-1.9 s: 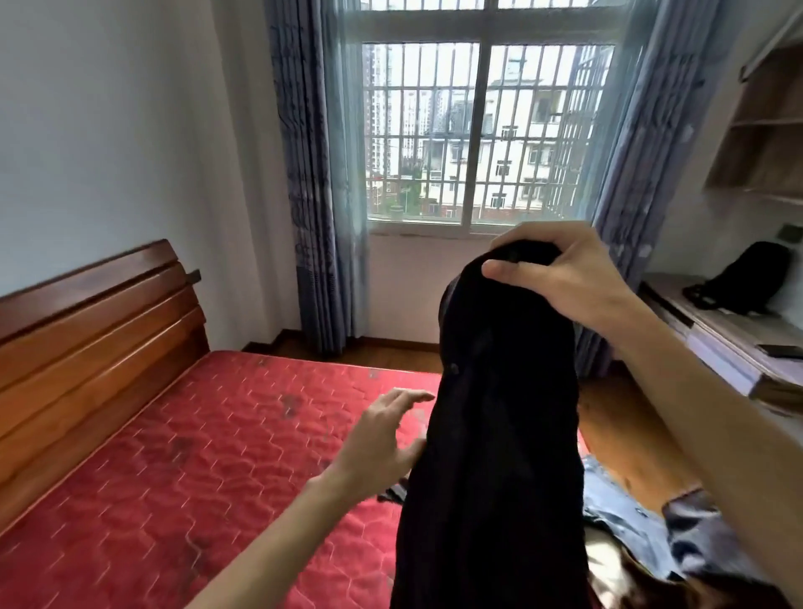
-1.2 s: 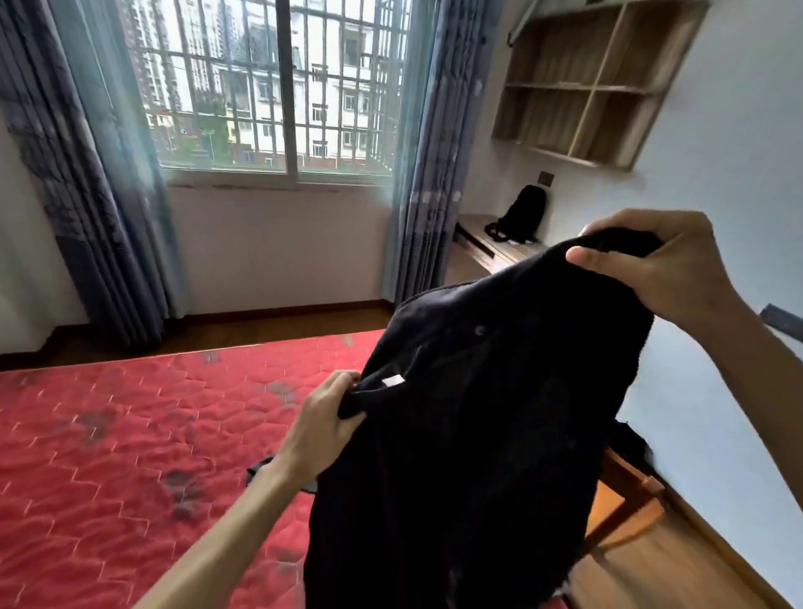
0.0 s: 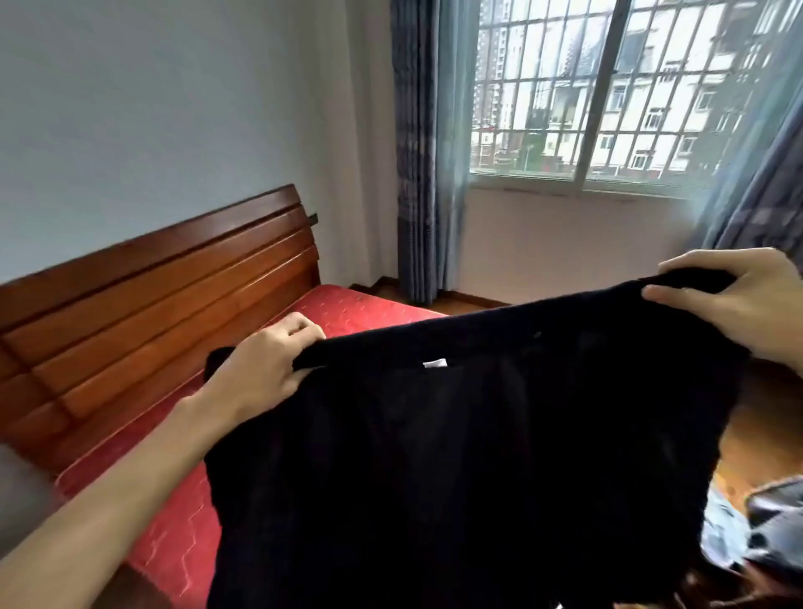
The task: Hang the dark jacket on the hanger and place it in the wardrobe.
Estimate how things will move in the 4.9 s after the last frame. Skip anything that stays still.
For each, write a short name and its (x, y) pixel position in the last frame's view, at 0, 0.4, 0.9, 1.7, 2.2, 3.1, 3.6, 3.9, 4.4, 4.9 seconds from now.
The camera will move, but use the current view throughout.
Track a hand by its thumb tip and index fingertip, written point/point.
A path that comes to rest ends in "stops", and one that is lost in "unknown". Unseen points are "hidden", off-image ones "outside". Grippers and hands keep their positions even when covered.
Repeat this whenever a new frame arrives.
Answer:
dark jacket: (477, 465) (390, 550) outside hidden hidden hidden hidden hidden hidden hidden
left hand: (326, 372)/(326, 355) (78, 551)/(58, 586) unknown
right hand: (642, 295)/(655, 281) (451, 336)/(457, 328) outside unknown

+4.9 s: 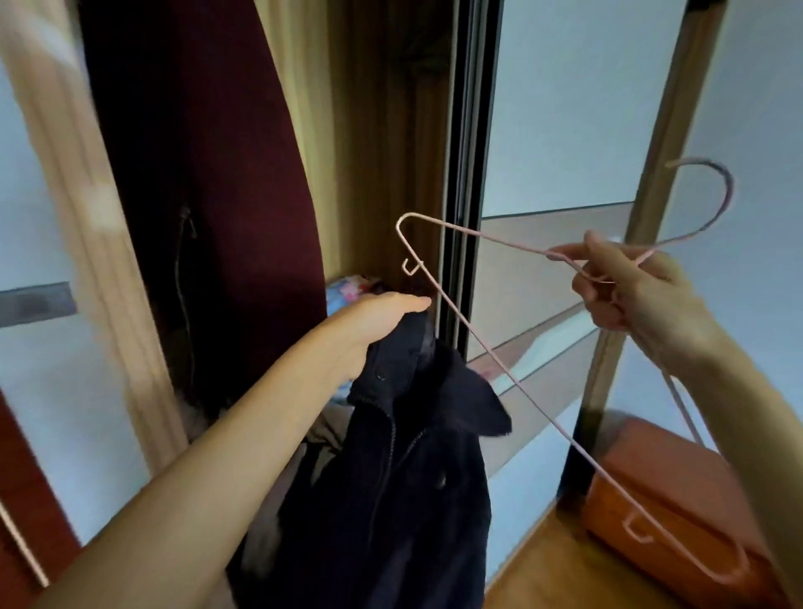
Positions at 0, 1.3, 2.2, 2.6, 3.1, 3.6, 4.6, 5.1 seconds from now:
dark jacket: (395, 483) outside outside outside outside outside (502, 335) (392, 218)
pink clothes hanger: (577, 352) outside outside outside outside outside (557, 114) outside
left hand: (443, 289)/(418, 309) outside outside outside outside outside/(786, 524) (573, 181)/(459, 149) (387, 2)/(356, 39)
right hand: (590, 227)/(549, 252) outside outside outside outside outside (601, 95)/(500, 195) outside/(390, 12)

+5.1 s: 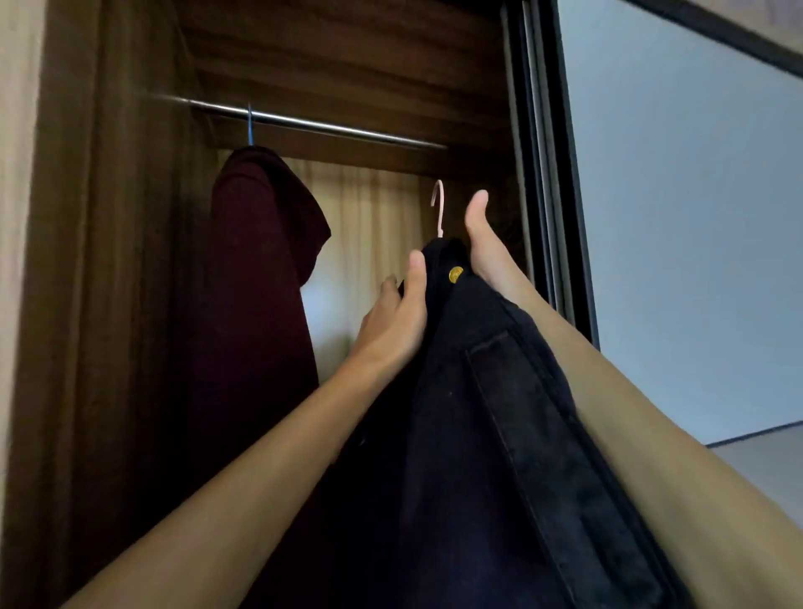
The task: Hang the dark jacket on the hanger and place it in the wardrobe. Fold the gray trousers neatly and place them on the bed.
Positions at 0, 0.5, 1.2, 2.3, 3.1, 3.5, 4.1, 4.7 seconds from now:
dark jacket: (470, 465) (412, 313) (354, 330) (388, 337) (392, 427) (392, 427) hidden hidden
pink clothes hanger: (440, 226) (383, 129) (375, 174) (366, 162) hidden hidden hidden hidden
left hand: (423, 240)/(411, 269) (375, 160)/(371, 176) (360, 210)/(361, 197) (351, 217)/(332, 197) (403, 586)/(392, 492) outside unknown
right hand: (483, 180)/(439, 243) (403, 115)/(398, 148) (380, 192)/(381, 204) (396, 230)/(403, 236) (540, 526)/(539, 466) unknown

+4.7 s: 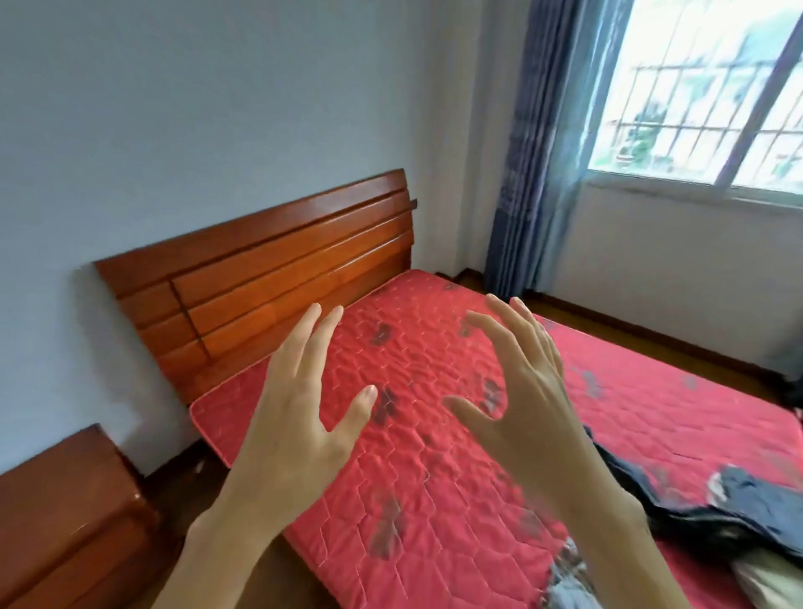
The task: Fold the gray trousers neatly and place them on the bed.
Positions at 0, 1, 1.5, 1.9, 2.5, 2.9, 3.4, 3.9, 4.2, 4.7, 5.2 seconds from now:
gray trousers: (571, 581) (571, 581) (571, 581) outside outside (683, 601) (731, 508) (682, 407) (666, 422) (560, 366) (544, 361)
left hand: (379, 388)/(344, 300) (799, 580)/(780, 500) outside/(678, 566) outside/(570, 599) (573, 602)/(578, 597) (604, 540)/(628, 538) (689, 425)/(709, 425) (615, 447)/(617, 346) (543, 455)/(572, 418) (491, 219)/(508, 195) (466, 269)/(480, 248)
right hand: (440, 400)/(463, 312) outside outside outside outside (750, 595)/outside outside outside outside (783, 261)/(784, 257) (758, 252)/(736, 225)

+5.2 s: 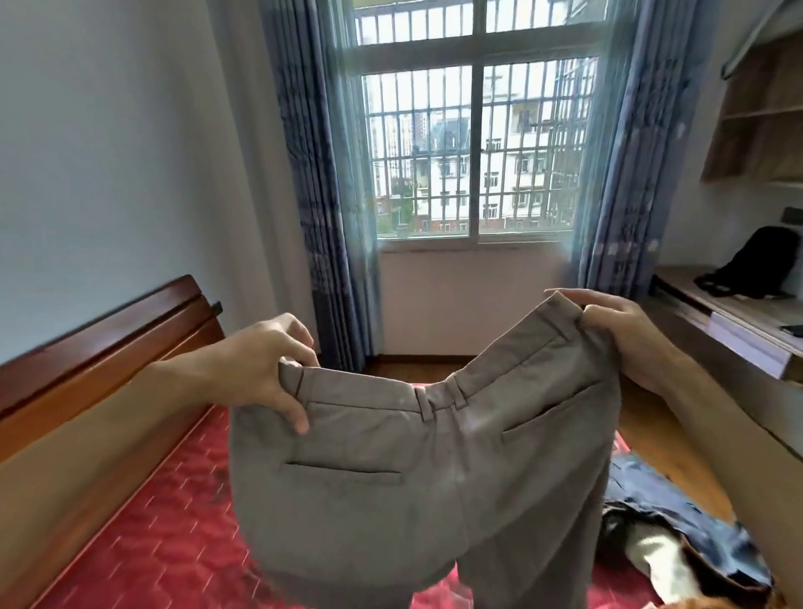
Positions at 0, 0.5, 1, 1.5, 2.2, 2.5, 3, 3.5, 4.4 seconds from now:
gray trousers: (433, 490) (424, 431) (415, 392) (446, 361) (428, 370) (403, 380) (308, 382) (312, 315) outside
left hand: (306, 439)/(315, 398) (287, 365)/(304, 335) (264, 300)/(299, 295) (342, 273)/(358, 272) (389, 293)/(373, 304) (347, 280)/(345, 262) (289, 278)/(288, 258) (284, 214)/(277, 191) outside
right hand: (574, 325)/(544, 301) (522, 278)/(523, 286) (545, 240)/(526, 249) (489, 227)/(480, 220) (442, 226)/(436, 240) (434, 228)/(432, 213) (362, 261)/(360, 264) (365, 194)/(356, 193) (422, 600)/outside

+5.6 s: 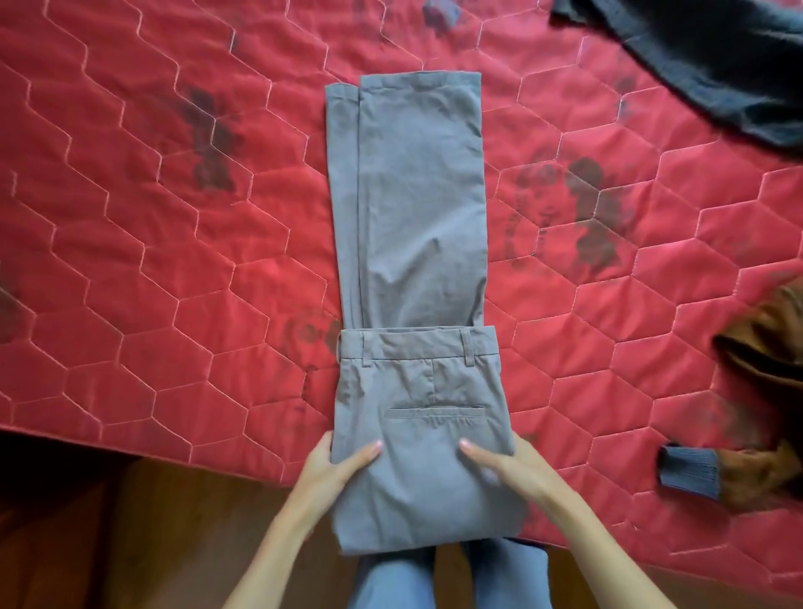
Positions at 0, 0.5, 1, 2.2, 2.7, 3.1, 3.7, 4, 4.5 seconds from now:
gray trousers: (417, 345) (417, 350) (424, 413) (402, 282) (413, 328) (418, 384) (409, 254) stops
left hand: (381, 455)/(363, 437) (385, 479)/(363, 500) (383, 554)/(354, 524) (365, 313)/(337, 327) (369, 379)/(348, 406) (342, 428)/(320, 382) (383, 256)/(377, 206) (413, 250)/(413, 202) (362, 272)/(334, 238)
right hand: (461, 450)/(466, 431) (464, 491)/(477, 497) (492, 550)/(519, 506) (443, 308)/(479, 328) (447, 371)/(461, 401) (519, 378)/(503, 391) (448, 253)/(477, 200) (429, 237)/(441, 194) (482, 249)/(525, 230)

